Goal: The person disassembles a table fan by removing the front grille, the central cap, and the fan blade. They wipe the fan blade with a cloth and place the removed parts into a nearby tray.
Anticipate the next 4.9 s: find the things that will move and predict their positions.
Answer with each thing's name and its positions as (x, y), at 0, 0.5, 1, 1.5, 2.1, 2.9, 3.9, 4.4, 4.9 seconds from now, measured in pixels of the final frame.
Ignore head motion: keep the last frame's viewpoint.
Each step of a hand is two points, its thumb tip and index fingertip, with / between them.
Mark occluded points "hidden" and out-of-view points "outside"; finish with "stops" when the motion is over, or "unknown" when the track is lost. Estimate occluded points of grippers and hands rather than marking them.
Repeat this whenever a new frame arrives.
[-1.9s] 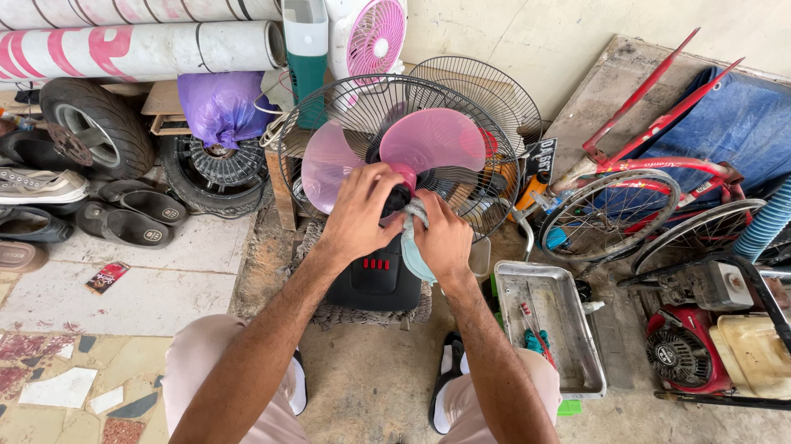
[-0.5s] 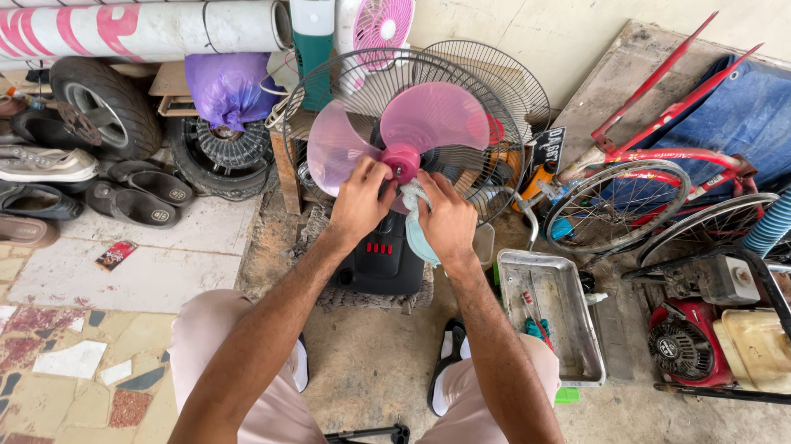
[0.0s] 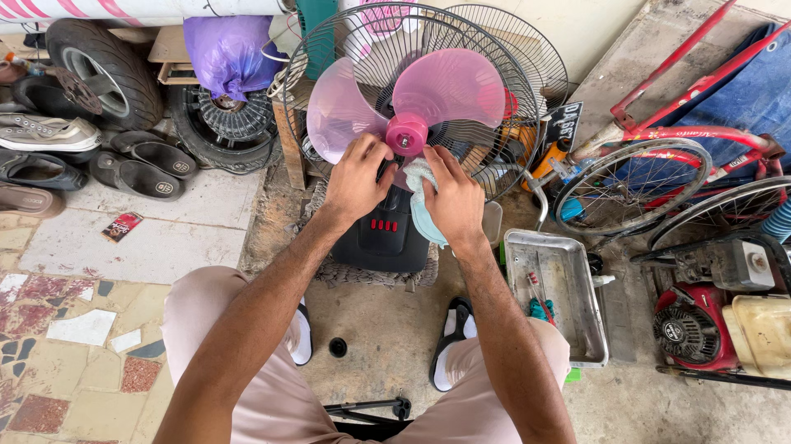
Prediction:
black round fan cap: (337, 348) (337, 348) (337, 348) (337, 348) (357, 350) (384, 315) (514, 208) (566, 199) (561, 283)
pale green cloth: (421, 205) (419, 219) (403, 272) (421, 344) (414, 363) (409, 343) (504, 258) (524, 232) (504, 252)
left hand: (393, 169)/(387, 159) (385, 189)/(381, 175) (359, 246)/(357, 237) (340, 327)/(346, 320) (336, 345)/(340, 336) (384, 309)/(382, 310) (519, 222)/(507, 200) (541, 238)/(538, 234) (524, 252)/(520, 246)
right hand: (424, 180)/(428, 146) (423, 202)/(416, 174) (394, 258)/(381, 238) (362, 345)/(365, 331) (366, 349)/(353, 343) (390, 325)/(386, 305) (510, 213)/(506, 210) (576, 203)/(558, 205) (559, 287)/(569, 283)

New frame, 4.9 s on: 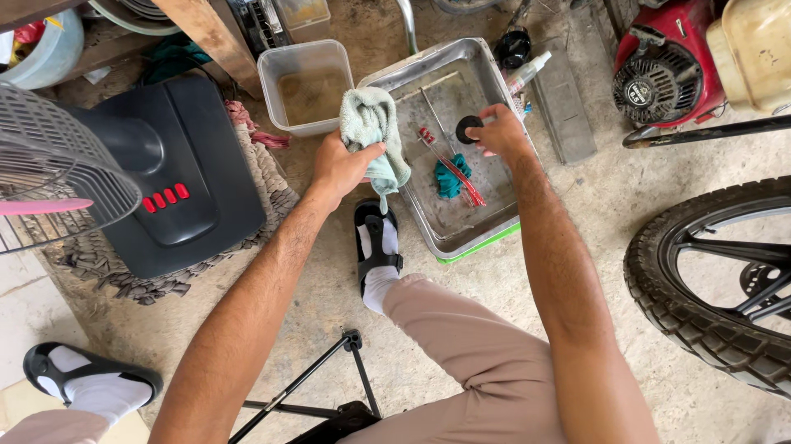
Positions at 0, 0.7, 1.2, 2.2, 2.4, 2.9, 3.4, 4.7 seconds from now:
pale green cloth: (373, 133) (421, 161) (443, 225) stops
pink three-bladed fan propeller: (31, 206) (31, 206) (31, 206) (31, 206) (31, 206) outside outside outside
left hand: (383, 147)/(376, 134) (422, 175)/(402, 154) (416, 226)/(390, 189) (138, 281)/(104, 275) outside outside outside outside
right hand: (469, 134)/(482, 118) (429, 139)/(423, 117) (436, 195)/(433, 154) (160, 314)/(114, 253) (26, 319)/outside outside outside outside

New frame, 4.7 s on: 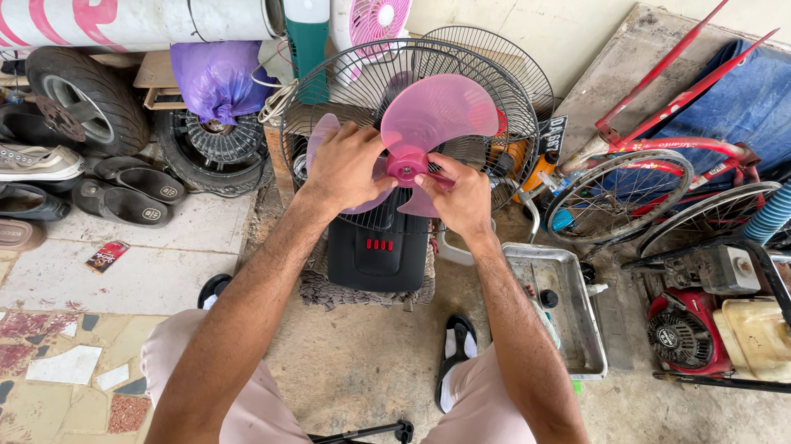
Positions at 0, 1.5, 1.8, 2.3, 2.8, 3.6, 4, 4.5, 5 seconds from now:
pink three-bladed fan propeller: (407, 164) (415, 177) (425, 179) (451, 184) (479, 195) (552, 234) (569, 262) (546, 279) (543, 257)
left hand: (392, 184)/(392, 138) (406, 206)/(412, 153) (401, 201)/(401, 144) (395, 178)/(405, 128) (405, 168)/(398, 122) (458, 251)/(448, 239) (486, 284)/(480, 270) (498, 284)/(492, 273) (491, 282)/(484, 271)
right hand: (417, 179)/(428, 155) (428, 191)/(437, 164) (437, 193)/(446, 167) (462, 196)/(473, 173) (491, 209)/(499, 188) (571, 250)/(583, 239) (589, 273)/(592, 269) (560, 285)/(555, 286) (553, 262)/(546, 262)

